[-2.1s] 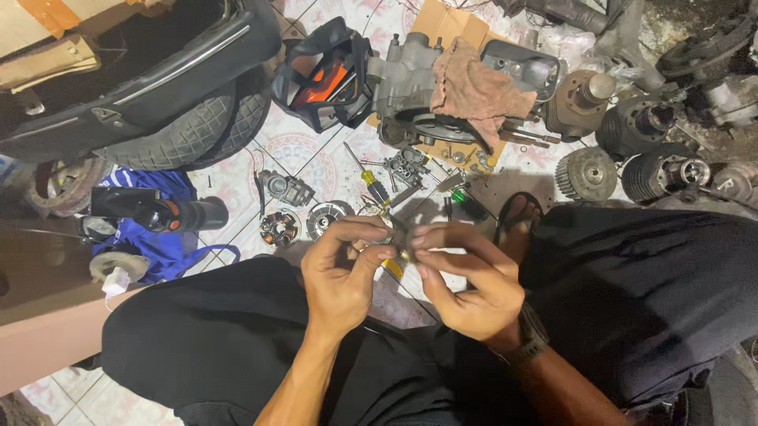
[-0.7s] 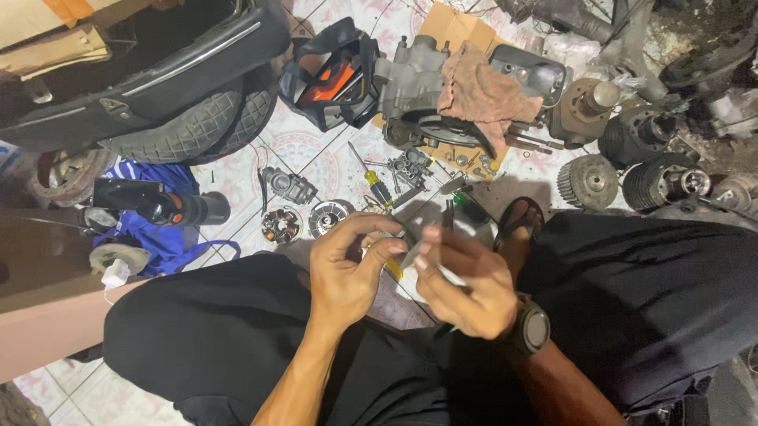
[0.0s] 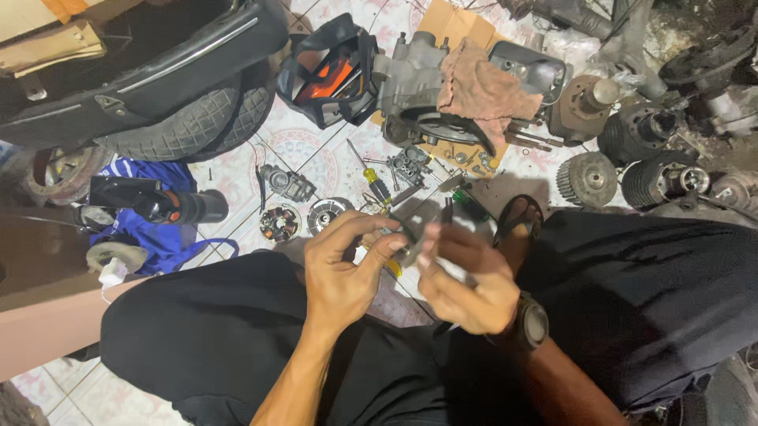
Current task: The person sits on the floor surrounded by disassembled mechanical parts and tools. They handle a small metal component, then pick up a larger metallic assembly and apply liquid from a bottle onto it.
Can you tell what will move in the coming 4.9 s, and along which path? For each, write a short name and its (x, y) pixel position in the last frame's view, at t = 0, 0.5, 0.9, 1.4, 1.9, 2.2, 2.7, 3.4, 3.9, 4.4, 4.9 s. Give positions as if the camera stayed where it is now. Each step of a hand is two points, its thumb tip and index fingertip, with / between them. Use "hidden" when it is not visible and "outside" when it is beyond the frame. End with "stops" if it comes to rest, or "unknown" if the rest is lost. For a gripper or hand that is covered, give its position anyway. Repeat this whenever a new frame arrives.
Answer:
small metal plunger with brass tip: (391, 235) (390, 240) (394, 241) (404, 248) (406, 250) (408, 255) (411, 258) (411, 253) (410, 253) (407, 250) (399, 249)
folded gray sandpaper strip: (413, 250) (412, 253) (415, 252) (420, 255) (424, 251) (421, 261) (419, 271) (420, 268) (420, 268) (409, 275) (410, 280)
left hand: (407, 235)/(397, 227) (400, 241)/(398, 231) (402, 242)/(402, 227) (408, 248)/(410, 237) (405, 246)/(409, 239) (406, 252)/(408, 248) (407, 259)/(411, 260) (411, 255)/(416, 243) (408, 259)/(415, 241) (407, 253)/(411, 234) (408, 251)/(402, 245)
right hand: (412, 289)/(416, 276) (410, 271)/(413, 254) (414, 263)/(419, 259) (425, 271)/(426, 271) (428, 265)/(425, 264) (434, 252)/(429, 256) (426, 296)/(429, 274) (428, 291)/(428, 266) (421, 298)/(427, 282) (416, 302)/(417, 284) (417, 299)/(415, 290)

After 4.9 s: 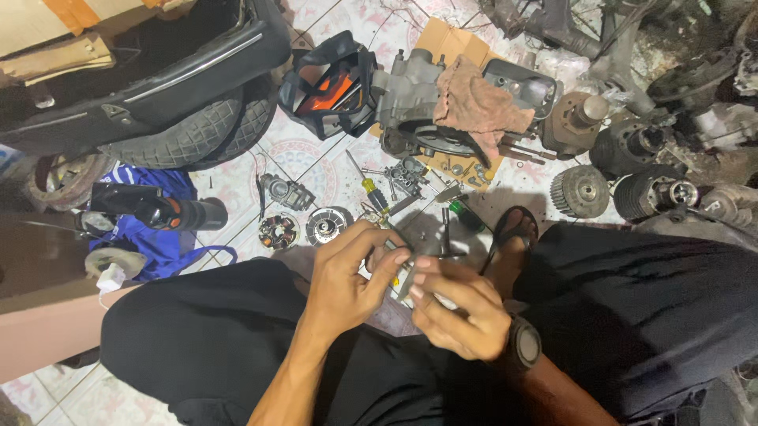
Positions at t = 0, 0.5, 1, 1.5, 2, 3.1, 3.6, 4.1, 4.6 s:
folded gray sandpaper strip: (407, 280) (406, 279) (405, 275) (408, 262) (405, 267) (412, 264) (421, 265) (424, 250) (416, 254)
left hand: (406, 251)/(400, 246) (406, 251)/(396, 249) (406, 249)/(381, 265) (407, 243)/(381, 261) (400, 235)/(383, 264) (396, 232)/(389, 261) (400, 235)/(391, 258) (399, 235)/(393, 253) (396, 233)/(399, 249)
right hand: (414, 299)/(413, 289) (416, 305)/(414, 280) (409, 301)/(413, 280) (401, 291)/(400, 290) (403, 297)/(404, 292) (424, 277)/(417, 277) (425, 266)/(422, 267) (431, 256)/(426, 261) (420, 258)/(419, 263)

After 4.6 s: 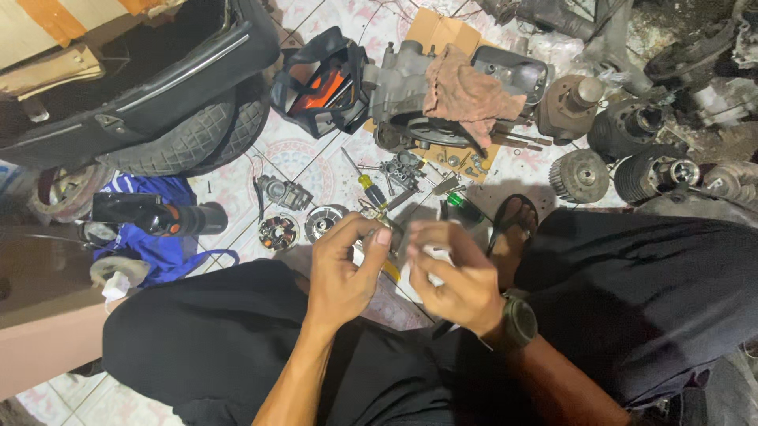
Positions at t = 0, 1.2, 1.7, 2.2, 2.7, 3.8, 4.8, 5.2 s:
left hand: (385, 227)/(389, 243) (383, 229)/(388, 220) (383, 229)/(386, 218) (381, 227)/(384, 217) (386, 228)/(383, 218) (385, 230)/(384, 220) (381, 232)/(388, 223) (383, 233)/(390, 229)
right hand: (408, 250)/(408, 256) (408, 271)/(408, 270) (419, 242)/(416, 248) (411, 245)/(409, 252) (399, 268)/(400, 268) (409, 268)/(406, 269) (411, 246)/(409, 250) (416, 264)/(414, 267)

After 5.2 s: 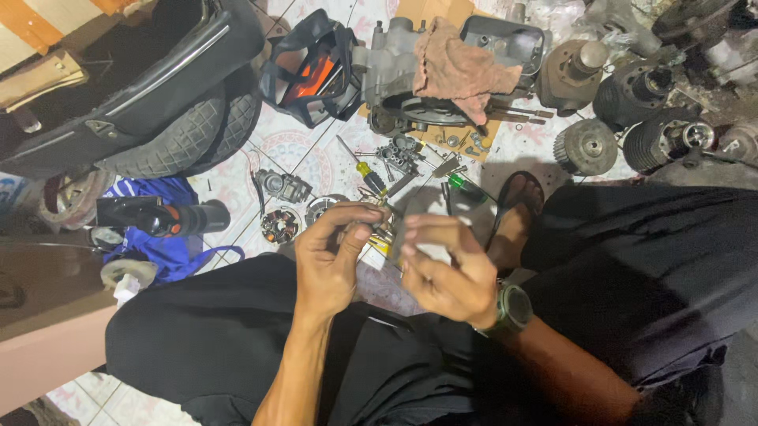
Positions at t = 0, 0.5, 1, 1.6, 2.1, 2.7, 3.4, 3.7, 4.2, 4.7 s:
small metal plunger with brass tip: (378, 231) (380, 231) (380, 232) (382, 232) (393, 234) (402, 239) (402, 246) stops
folded gray sandpaper strip: (397, 241) (401, 225) (401, 226) (407, 224) (443, 235) hidden hidden hidden hidden (409, 236)
left hand: (370, 223)/(378, 218) (368, 225)/(377, 219) (370, 222)/(379, 220) (366, 225)/(375, 219) (383, 230)/(385, 217) (398, 232)/(402, 220) (404, 233)/(409, 226) (407, 232)/(410, 229) (404, 230)/(402, 232) (404, 229)/(396, 231)
right hand: (404, 253)/(403, 256) (408, 230)/(408, 232) (409, 234)/(404, 236) (412, 231)/(415, 231) (432, 221)/(434, 204) (417, 230)/(412, 224) (415, 235)/(411, 238) (418, 233)/(409, 242) stops

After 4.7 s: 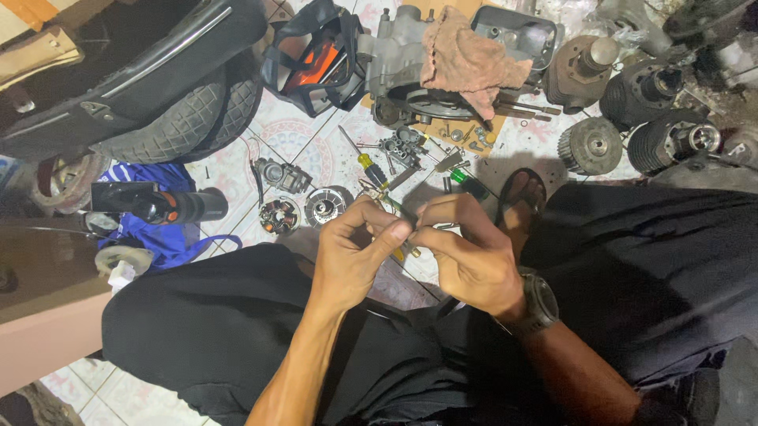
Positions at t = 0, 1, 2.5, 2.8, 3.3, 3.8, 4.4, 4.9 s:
left hand: (408, 226)/(400, 227) (404, 225)/(397, 222) (404, 223)/(398, 228) (399, 224)/(399, 230) (396, 225)/(394, 227) (398, 222)/(394, 230) (396, 216)/(386, 237) (395, 217)/(386, 241)
right hand: (425, 232)/(412, 245) (432, 233)/(412, 247) (429, 235)/(422, 251) (429, 239)/(423, 248) (427, 237)/(420, 242) (426, 241)/(418, 251) (437, 236)/(417, 250) (438, 245)/(423, 233)

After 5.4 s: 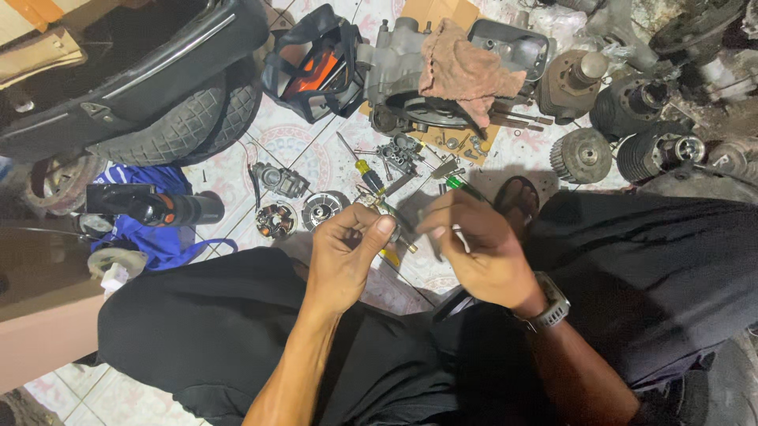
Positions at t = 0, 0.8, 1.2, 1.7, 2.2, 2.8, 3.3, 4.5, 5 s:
small metal plunger with brass tip: (400, 239) (390, 228) (369, 211) (384, 209) (404, 213) (448, 173) (457, 167) (350, 259) (335, 259)
folded gray sandpaper strip: (434, 243) (435, 216) (427, 222) (423, 226) (423, 226) (423, 226) (423, 226) hidden hidden
gray metal carburetor body: (400, 154) (400, 154) (400, 154) (400, 154) (400, 154) (407, 152) (403, 153) (338, 259) (335, 262)
left hand: (390, 217)/(389, 234) (373, 210)/(383, 211) (351, 198)/(355, 195) (386, 217)/(382, 196) (401, 206)/(393, 207) (421, 170)/(384, 144) (407, 160)/(381, 146) (314, 248)/(328, 254) (306, 250)/(327, 259)
right hand: (433, 223)/(423, 231) (444, 178)/(426, 202) (439, 222)/(440, 226) (424, 201)/(427, 200) (410, 210)/(402, 209) (441, 174)/(447, 169) (450, 165)/(454, 162) (364, 275)/(361, 257) (346, 272)/(338, 257)

